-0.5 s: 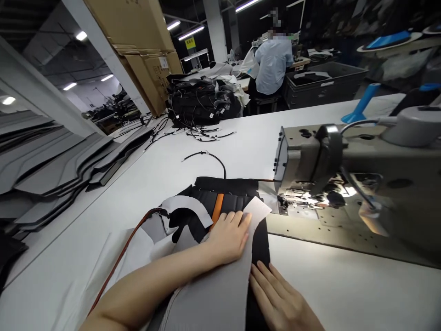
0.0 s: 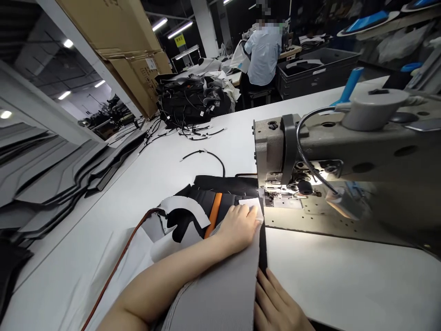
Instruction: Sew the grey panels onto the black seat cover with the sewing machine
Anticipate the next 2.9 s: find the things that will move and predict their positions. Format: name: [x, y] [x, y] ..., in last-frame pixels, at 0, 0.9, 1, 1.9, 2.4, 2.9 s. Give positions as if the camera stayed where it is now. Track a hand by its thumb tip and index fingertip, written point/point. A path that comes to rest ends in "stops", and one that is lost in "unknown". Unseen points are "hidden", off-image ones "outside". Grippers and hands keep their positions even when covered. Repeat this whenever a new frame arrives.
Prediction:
black seat cover with orange stripe: [200, 225] [208, 218] [209, 219] [208, 222] [213, 208] [211, 207]
large grey fabric panel: [224, 285] [237, 277] [239, 278] [242, 287] [247, 267] [245, 264]
left hand: [257, 221]/[255, 211] [272, 216]/[273, 203] [272, 215]/[273, 203] [264, 222]/[270, 214] [267, 215]/[273, 198] [266, 212]/[273, 197]
right hand: [260, 304]/[243, 289] [277, 301]/[259, 289] [281, 299]/[260, 288] [284, 303]/[259, 288] [280, 252]/[286, 262] [279, 216]/[275, 213]

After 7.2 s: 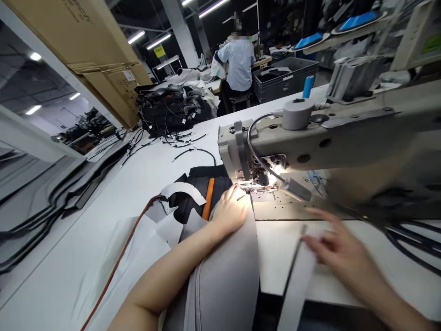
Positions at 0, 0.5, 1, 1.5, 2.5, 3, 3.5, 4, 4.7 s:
black seat cover with orange stripe: [193, 211] [190, 210] [191, 208] [192, 206] [193, 206] [193, 207] [193, 206] [192, 202] [195, 206]
large grey fabric panel: [227, 271] [232, 239] [228, 241] [224, 242] [230, 262] [234, 262] [234, 260] [232, 252] [235, 269]
narrow grey strip: [298, 280] [271, 253] [279, 254] [263, 259] hidden hidden hidden hidden hidden
left hand: [246, 207]/[249, 197] [270, 307]/[267, 298] unknown
right hand: [309, 231]/[306, 213] [267, 248]/[262, 225] [272, 245]/[266, 216] [255, 255]/[252, 226] [253, 273]/[249, 238] [254, 258]/[253, 239] [257, 263]/[248, 264] [252, 277]/[241, 272] [248, 294]/[238, 310]

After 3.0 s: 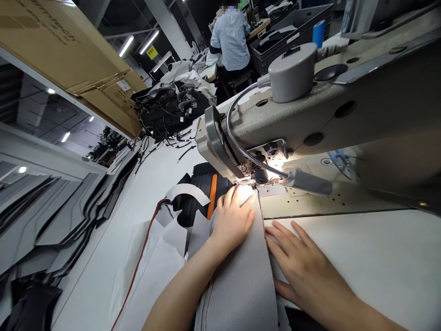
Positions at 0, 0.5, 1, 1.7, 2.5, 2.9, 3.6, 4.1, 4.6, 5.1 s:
black seat cover with orange stripe: [192, 213] [192, 212] [191, 207] [190, 215] [187, 205] [189, 206] [188, 220] [189, 224] [191, 217] [191, 233]
large grey fabric panel: [243, 271] [242, 269] [241, 258] [241, 283] [234, 262] [241, 259] [236, 224] [234, 220] [232, 213] [222, 214]
left hand: [252, 210]/[254, 195] [252, 210]/[254, 196] [247, 199]/[252, 193] [252, 218]/[252, 200] [248, 202]/[254, 193] [253, 225]/[256, 204] [259, 288]/[254, 228] [258, 252]/[268, 220] [251, 249]/[255, 211] [229, 247]/[254, 215]
right hand: [265, 265]/[262, 244] [269, 273]/[258, 273] [265, 287]/[253, 281] [257, 318]/outside [261, 283]/[248, 285] [272, 277]/[265, 283] [264, 284]/[255, 264] [278, 264]/[260, 258] [263, 244]/[252, 235] [245, 254]/[256, 262]

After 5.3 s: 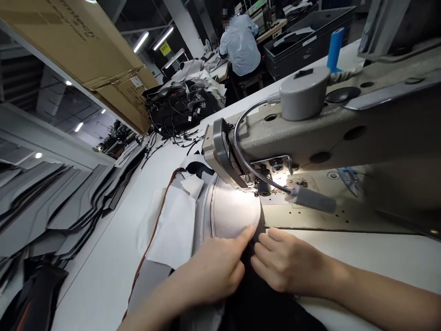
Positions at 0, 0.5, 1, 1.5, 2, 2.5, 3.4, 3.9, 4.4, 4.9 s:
black seat cover with orange stripe: [192, 230] [194, 234] [196, 217] [196, 226] [193, 227] [192, 223] [186, 227] [185, 225] [188, 222] [189, 223]
large grey fabric panel: [231, 223] [234, 226] [228, 206] [230, 213] [226, 212] [224, 210] [224, 219] [185, 220] [215, 198] [208, 207]
left hand: [239, 262]/[254, 226] [250, 259]/[258, 225] [245, 225]/[254, 202] [240, 237]/[253, 211] [245, 232]/[255, 204] [240, 229]/[253, 200] [238, 251]/[237, 211] [217, 237]/[223, 226] [223, 221]/[233, 201] [237, 213]/[240, 215]
right hand: [255, 256]/[265, 265] [270, 266]/[257, 256] [267, 233]/[251, 221] [277, 254]/[254, 244] [287, 246]/[258, 235] [275, 229]/[258, 219] [271, 244]/[252, 229] [261, 252]/[249, 235] [276, 230]/[276, 232] [259, 257]/[255, 250]

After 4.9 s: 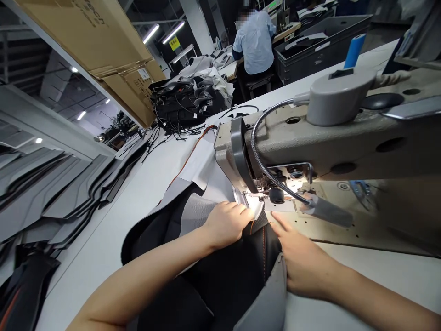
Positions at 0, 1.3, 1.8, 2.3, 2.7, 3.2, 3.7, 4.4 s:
black seat cover with orange stripe: [189, 225] [182, 210] [183, 213] [176, 215] [184, 213] [190, 205] [189, 199] [188, 197]
large grey fabric panel: [210, 210] [200, 239] [210, 220] [213, 244] [203, 259] [206, 250] [210, 247] [191, 234]
left hand: [240, 218]/[243, 220] [254, 212]/[257, 211] [244, 223]/[246, 218] [247, 211]/[245, 213] [250, 212]/[249, 217] [253, 207]/[256, 207] [246, 207]/[251, 211] [231, 207]/[236, 206]
right hand: [262, 266]/[257, 258] [261, 234]/[250, 218] [272, 225]/[250, 220] unknown

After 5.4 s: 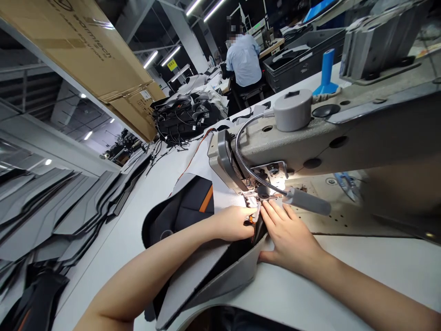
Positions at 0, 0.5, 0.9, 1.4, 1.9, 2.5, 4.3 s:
large grey fabric panel: [207, 255] [210, 248] [212, 251] [211, 256] [209, 235] [207, 251] [212, 262]
right hand: [253, 248]/[259, 210] [264, 243]/[255, 230] [261, 239]/[251, 225] [255, 243]/[253, 246] [258, 248]/[258, 244] [252, 250]/[256, 213] [256, 261]/[251, 246]

